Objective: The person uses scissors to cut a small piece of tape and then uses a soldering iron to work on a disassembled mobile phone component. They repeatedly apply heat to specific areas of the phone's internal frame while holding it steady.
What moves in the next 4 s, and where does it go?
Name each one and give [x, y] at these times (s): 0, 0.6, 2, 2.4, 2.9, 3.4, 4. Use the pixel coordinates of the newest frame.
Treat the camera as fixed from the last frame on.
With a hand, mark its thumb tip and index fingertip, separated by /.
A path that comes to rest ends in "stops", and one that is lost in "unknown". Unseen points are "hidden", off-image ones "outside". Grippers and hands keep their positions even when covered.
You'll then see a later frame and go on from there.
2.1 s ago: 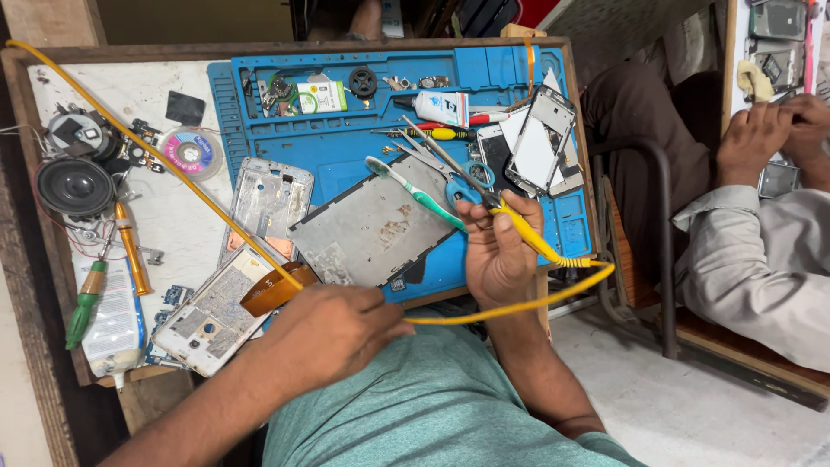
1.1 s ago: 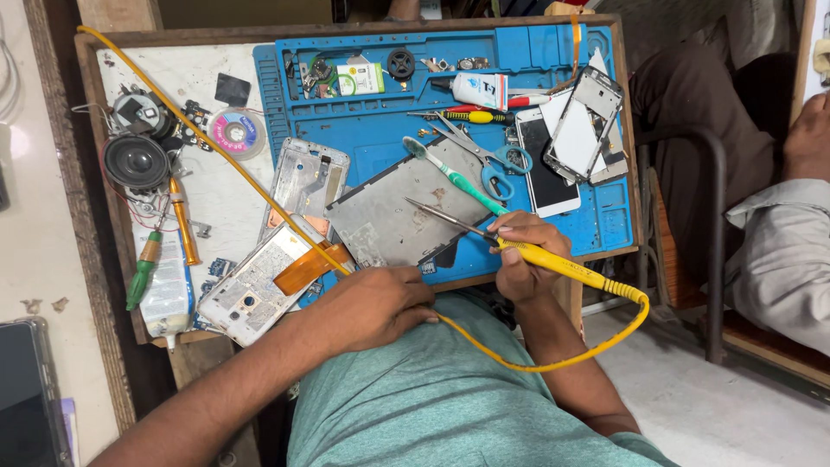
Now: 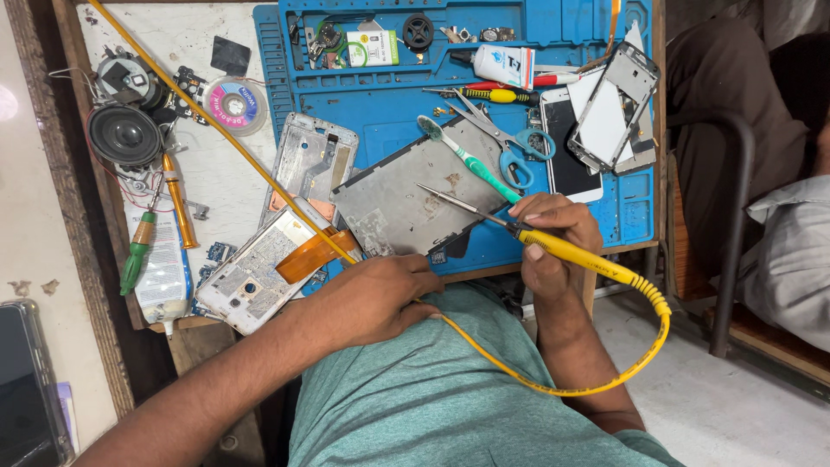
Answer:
yellow soldering iron: [543, 241] [550, 215] [551, 206] stops
right hand: [532, 245]/[540, 222] [548, 217]/[549, 202] [551, 205]/[546, 194] [549, 212]/[548, 197] [549, 210]/[548, 197] [552, 208]/[550, 196] [554, 205]/[552, 196]

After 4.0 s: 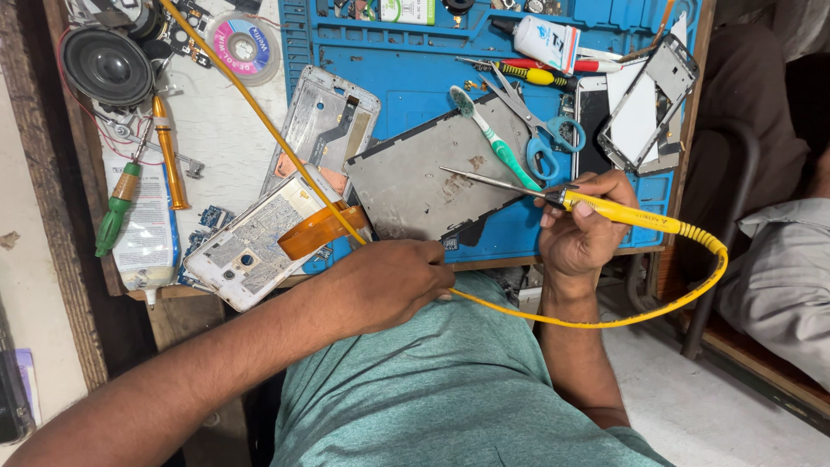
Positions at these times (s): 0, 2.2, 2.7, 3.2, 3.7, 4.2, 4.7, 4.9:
yellow soldering iron: [585, 202] [555, 208] [561, 203] [563, 202] [563, 205] [561, 208] [560, 204] [554, 217]
left hand: [449, 299]/[442, 293] outside [401, 248]/[397, 204] [368, 229]/[383, 206] [366, 229]/[384, 204] [365, 232]/[382, 205] [369, 231]/[383, 202] [379, 251]/[384, 196]
right hand: [586, 201]/[584, 190] [552, 207]/[554, 196] [560, 197]/[558, 190] [565, 197]/[561, 188] [565, 201]/[560, 190] [564, 206]/[558, 195] [538, 202]/[554, 184] [533, 210]/[557, 196]

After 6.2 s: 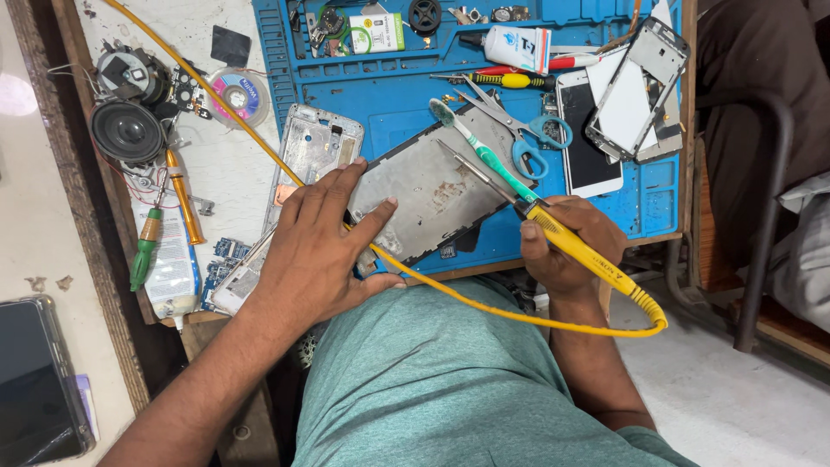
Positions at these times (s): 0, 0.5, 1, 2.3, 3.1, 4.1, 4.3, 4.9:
yellow soldering iron: [546, 224] [527, 225] [540, 224] [539, 247] [545, 239] [531, 252] stops
small round black speaker: [424, 14] [424, 14] [424, 14] [424, 14] [424, 14] [421, 38] outside [380, 177]
left hand: [396, 289]/[392, 203] [392, 285]/[391, 205] [390, 283]/[391, 203] [393, 290]/[388, 204] [393, 294]/[389, 205] [421, 74]/[427, 11] [425, 42]/[419, 2] [394, 188]/[389, 158]
right hand: [524, 219]/[549, 210] [504, 218]/[531, 210] [507, 221]/[535, 213] [518, 241]/[541, 230] [526, 234]/[546, 227] [516, 246]/[534, 238] stops

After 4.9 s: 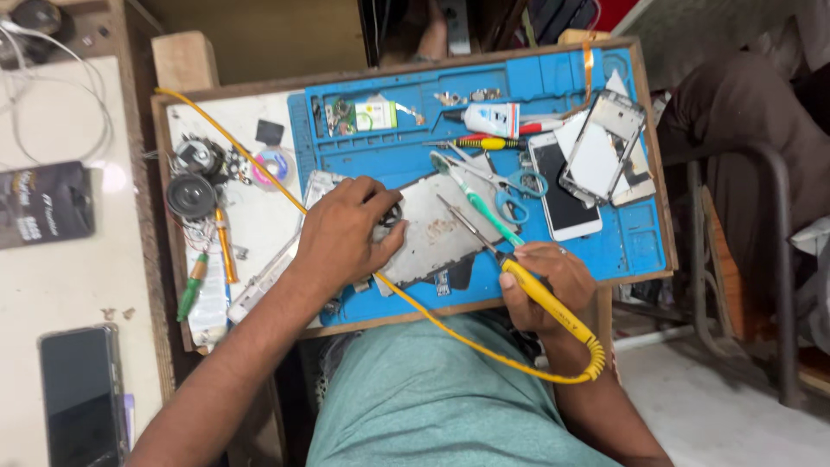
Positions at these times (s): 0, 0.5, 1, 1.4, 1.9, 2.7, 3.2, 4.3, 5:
left hand: [402, 225]/[397, 201] [412, 225]/[403, 193] [410, 227]/[409, 198] [409, 226]/[413, 196] [407, 231]/[414, 206] stops
right hand: [506, 269]/[524, 261] [499, 267]/[517, 259] [499, 267]/[517, 258] [495, 264]/[519, 258] [492, 266]/[513, 265] [496, 268]/[512, 265] [492, 268]/[512, 266] stops

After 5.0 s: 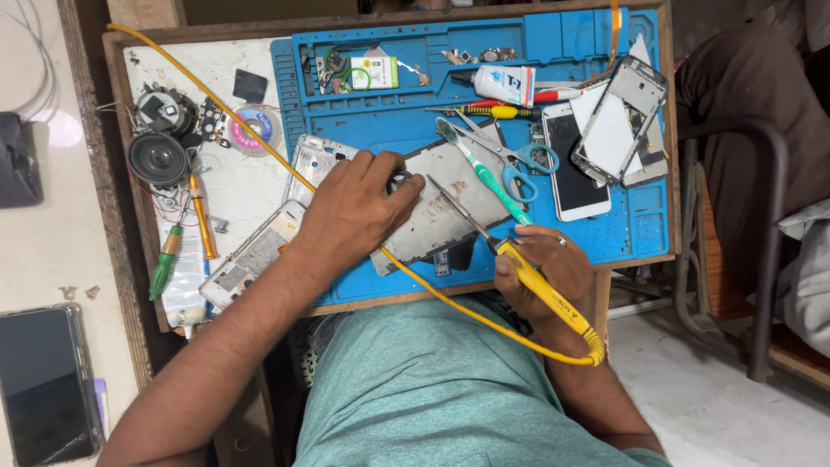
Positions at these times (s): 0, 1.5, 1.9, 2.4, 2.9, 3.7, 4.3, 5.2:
yellow soldering iron: [515, 259] [502, 247] [496, 243] [501, 245] [502, 245] [514, 243] [510, 249] [519, 247]
small round black speaker: [398, 182] [387, 174] [385, 170] [384, 170] [386, 171] [388, 169] [386, 167] [393, 171]
right hand: [497, 254]/[518, 248] [483, 240]/[501, 239] [480, 237]/[498, 234] [484, 242]/[500, 236] [484, 241]/[502, 238] [499, 239]/[516, 235] [495, 243]/[512, 241] [501, 240]/[521, 239]

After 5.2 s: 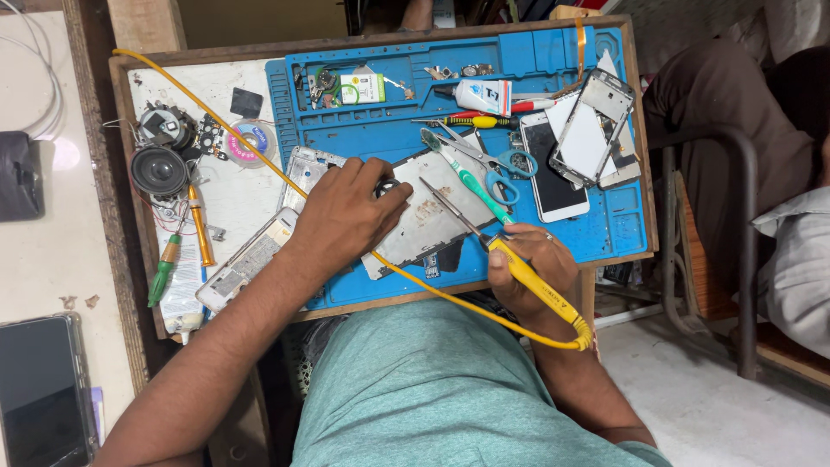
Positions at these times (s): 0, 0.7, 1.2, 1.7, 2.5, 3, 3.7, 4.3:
yellow soldering iron: [507, 256] [502, 253] [510, 248] [503, 293] [511, 243] [514, 252] stops
left hand: [401, 212]/[405, 189] [400, 211]/[406, 188] [396, 213]/[401, 194] [394, 220]/[397, 201] [396, 214]/[399, 196] [395, 219]/[403, 199] [391, 220]/[405, 200] [382, 216]/[404, 196]
right hand: [490, 249]/[509, 249] [487, 245]/[504, 245] [492, 251]/[501, 245] [478, 292]/[485, 292] [503, 247]/[513, 225] [507, 256]/[517, 238] [506, 249]/[515, 240] [507, 258]/[515, 243]

